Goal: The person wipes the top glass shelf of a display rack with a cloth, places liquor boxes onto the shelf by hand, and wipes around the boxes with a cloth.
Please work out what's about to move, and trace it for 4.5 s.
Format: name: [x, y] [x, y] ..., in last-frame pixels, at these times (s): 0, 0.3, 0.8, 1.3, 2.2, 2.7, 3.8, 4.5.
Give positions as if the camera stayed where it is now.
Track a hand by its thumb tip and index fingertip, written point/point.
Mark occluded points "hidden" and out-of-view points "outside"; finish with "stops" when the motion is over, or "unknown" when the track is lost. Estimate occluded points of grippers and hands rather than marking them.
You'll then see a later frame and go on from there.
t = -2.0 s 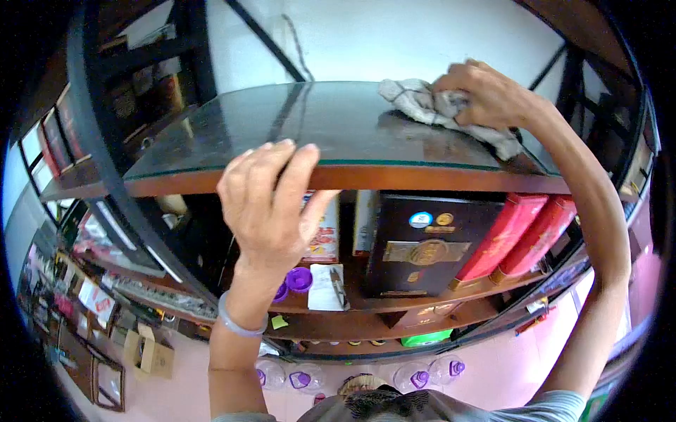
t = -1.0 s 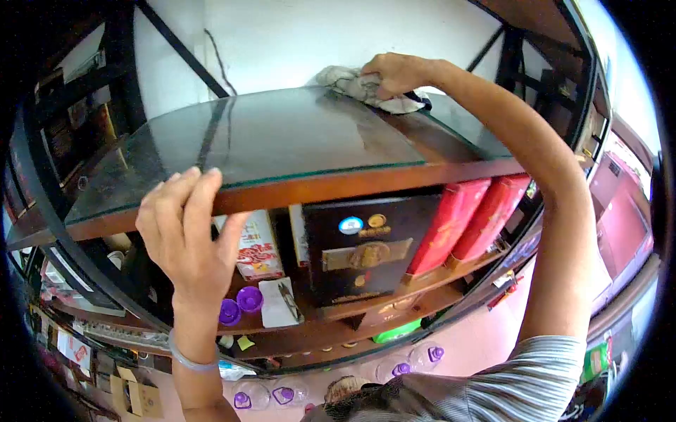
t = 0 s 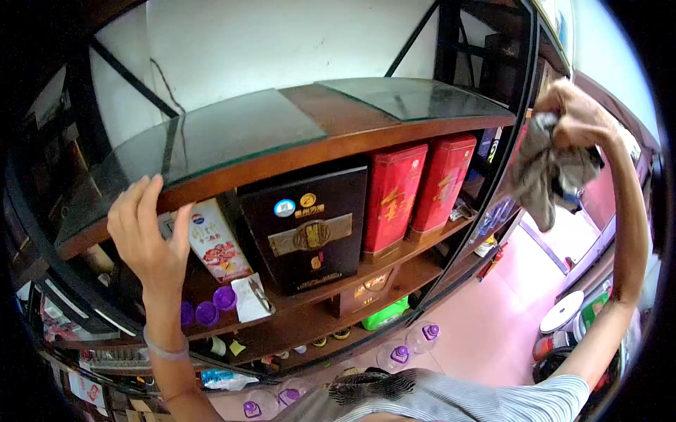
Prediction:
grey checked cloth with blue trim: [547, 169] [476, 24] [400, 101] [469, 95] [424, 105] [353, 89] [437, 86] [480, 106]
left hand: [174, 203]/[154, 176] [251, 198]/[195, 146] [411, 146]/[418, 104] [398, 143]/[411, 110] [397, 130]/[398, 111] [401, 134]/[396, 118] [399, 126]/[398, 115] [400, 123]/[396, 116]
right hand: [561, 144]/[547, 122] [497, 11]/outside [387, 102]/[378, 86] [481, 97]/[472, 93] [400, 95]/[402, 84] [328, 86]/[320, 78] [436, 80]/[427, 77] [474, 90]/[478, 89]

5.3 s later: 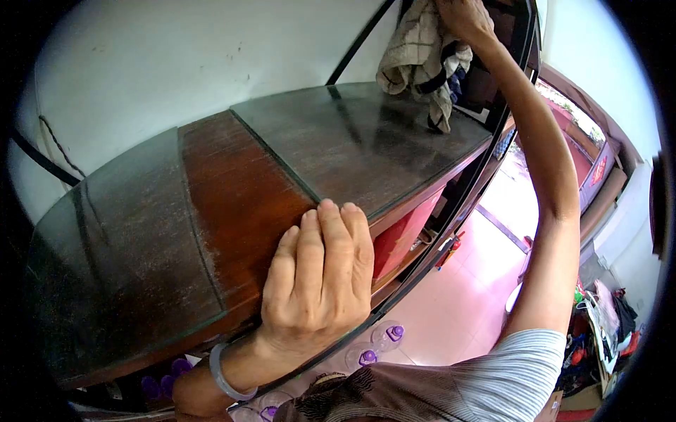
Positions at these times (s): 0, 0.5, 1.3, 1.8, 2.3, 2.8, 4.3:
grey checked cloth with blue trim: [425, 61] [401, 108] [285, 126] [360, 110] [426, 83] [413, 83] [447, 100]
left hand: [344, 232]/[343, 211] [347, 233]/[344, 210] [342, 230]/[339, 210] [348, 234]/[343, 211] [370, 230]/[347, 204] [348, 234]/[337, 219] [346, 234]/[338, 210]
right hand: outside [387, 120]/[397, 90] [261, 130]/[265, 105] [338, 107]/[326, 94] [409, 65]/[411, 56] [403, 90]/[413, 82] [438, 98]/[443, 92]

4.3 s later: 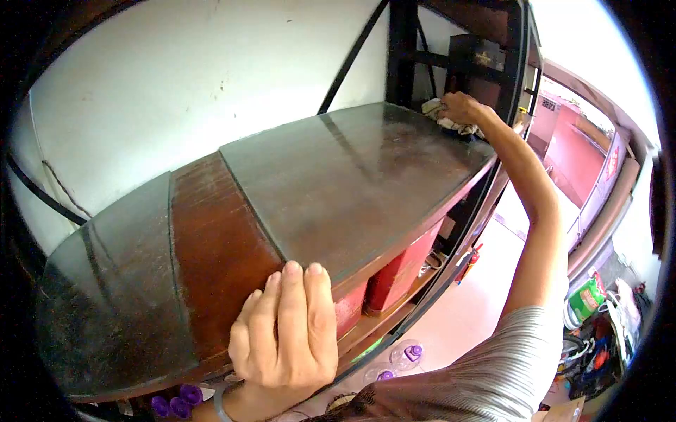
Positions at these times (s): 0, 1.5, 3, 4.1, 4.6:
grey checked cloth with blue trim: [449, 116] [433, 64] [458, 121] [444, 64] [412, 138]
left hand: [318, 296]/[308, 273] [336, 300]/[315, 271] [323, 299]/[319, 270] [313, 295]/[312, 276] [312, 295]/[311, 274]
right hand: [439, 116]/[444, 107] [398, 50]/[400, 36] [460, 128]/[462, 108] [455, 12]/[445, 21] [413, 137]/[407, 119]

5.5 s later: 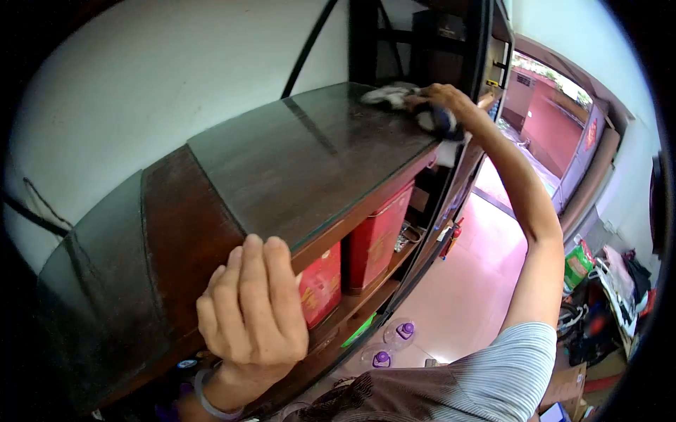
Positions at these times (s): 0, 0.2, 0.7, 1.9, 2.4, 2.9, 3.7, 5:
grey checked cloth with blue trim: [417, 108] [386, 111] [370, 92] [177, 206] [218, 303] [120, 381] hidden hidden
left hand: [282, 260]/[266, 244] [271, 262]/[267, 245] [288, 265]/[267, 243] [276, 288]/[257, 264] unknown
right hand: [422, 102]/[409, 94] [379, 101]/[353, 94] [379, 76]/[357, 81] [133, 227]/[159, 189] [153, 307]/[178, 252] [161, 394]/[133, 397] unknown

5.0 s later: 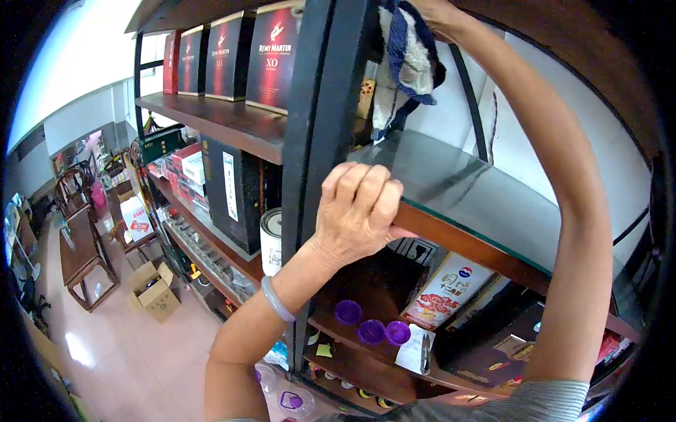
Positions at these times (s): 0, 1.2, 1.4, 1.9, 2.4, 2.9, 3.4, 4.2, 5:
grey checked cloth with blue trim: [404, 61] [399, 78] [400, 76] [419, 83] [600, 174] [621, 219] [624, 237] [508, 406] [499, 409]
left hand: [421, 232]/[396, 181] [421, 229]/[396, 182] [420, 233]/[395, 181] [418, 229]/[393, 179] [420, 223]/[396, 178] [419, 221]/[397, 177] [417, 239]/[405, 186] [494, 412]/[487, 379] [464, 401]/[457, 382]
right hand: [382, 11]/[387, 14] [382, 8]/[377, 15] [386, 20]/[397, 27] [402, 28]/[392, 14] [617, 143]/[611, 121] unknown

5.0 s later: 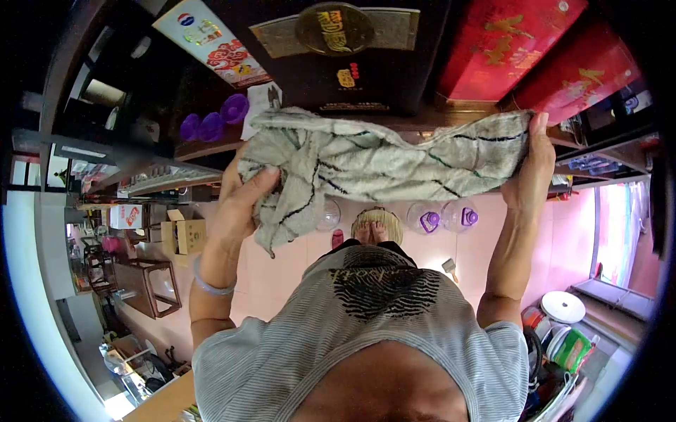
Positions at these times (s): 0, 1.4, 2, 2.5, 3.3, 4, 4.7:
grey checked cloth with blue trim: [380, 164] [481, 233] [544, 257] [579, 250] hidden hidden hidden
left hand: [274, 167]/[275, 137] [530, 179]/[555, 195] [554, 266]/[574, 193] [596, 242]/[600, 200] [381, 158]/[387, 132] [279, 80]/[204, 43] [283, 135]/[260, 110]
right hand: [542, 115]/[514, 109] [522, 203]/[499, 185] [571, 288]/[561, 236] [543, 266]/[583, 222] unknown

